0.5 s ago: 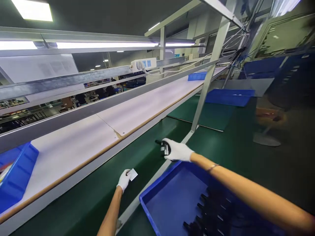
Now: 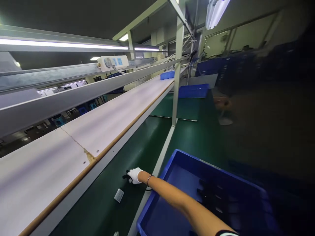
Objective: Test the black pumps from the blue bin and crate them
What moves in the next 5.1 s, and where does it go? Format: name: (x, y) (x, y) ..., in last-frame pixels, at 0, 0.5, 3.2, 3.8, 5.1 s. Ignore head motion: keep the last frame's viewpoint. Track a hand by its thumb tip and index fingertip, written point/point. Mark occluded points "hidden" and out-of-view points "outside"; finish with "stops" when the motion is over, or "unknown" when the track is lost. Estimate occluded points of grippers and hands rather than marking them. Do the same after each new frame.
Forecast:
black pump with power cord: (129, 176) (128, 190) stops
right hand: (130, 180)/(130, 175) (198, 189)/(195, 183) unknown

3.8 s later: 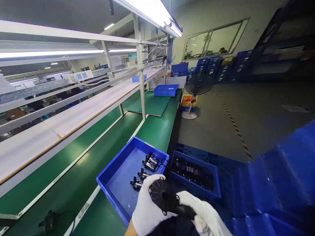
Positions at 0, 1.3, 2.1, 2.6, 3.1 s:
black pump with power cord: (163, 195) (163, 188) (152, 184) (205, 27) (126, 134)
left hand: (178, 213)/(160, 178) (131, 183)/(141, 177) (138, 179)/(160, 183) (165, 172)/(194, 205) (97, 163)/(96, 158)
right hand: (195, 221)/(169, 206) (174, 178)/(166, 177) (151, 191)/(152, 159) (199, 26)/outside (125, 140)/(124, 129)

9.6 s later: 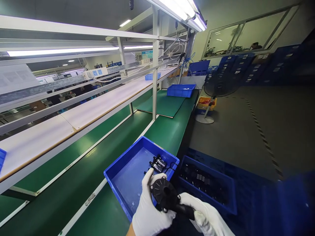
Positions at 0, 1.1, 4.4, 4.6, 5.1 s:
black pump with power cord: (165, 194) (165, 195) (65, 197) stops
black pump with power cord: hidden hidden (149, 167) (148, 158) (160, 172)
left hand: (172, 210)/(151, 171) (170, 208)/(150, 170) (148, 160)/(150, 161) (143, 152)/(149, 154) (150, 164)/(167, 164)
right hand: (193, 210)/(176, 216) (184, 190)/(178, 201) (167, 189)/(176, 204) (170, 191)/(174, 203) unknown

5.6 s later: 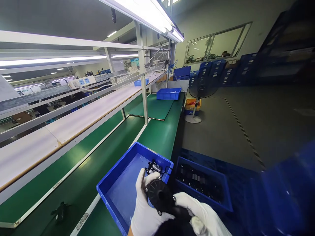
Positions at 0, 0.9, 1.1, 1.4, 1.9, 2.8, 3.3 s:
black pump with power cord: (160, 195) (161, 195) (162, 194) (163, 193) (154, 193) (141, 82) (114, 141)
left hand: (175, 215)/(140, 170) (178, 213)/(145, 172) (181, 213)/(147, 171) (174, 213)/(148, 169) (171, 208)/(152, 180) (150, 164)/(167, 177) (91, 174)/(93, 175)
right hand: (190, 217)/(166, 211) (185, 213)/(169, 208) (183, 208)/(171, 205) (181, 193)/(175, 191) (171, 185)/(177, 208) (134, 106)/(147, 49) (108, 144)/(109, 142)

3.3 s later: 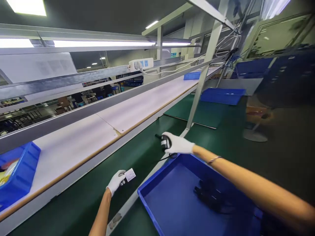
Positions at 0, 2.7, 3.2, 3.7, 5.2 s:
black pump with power cord: (209, 199) hidden outside outside outside

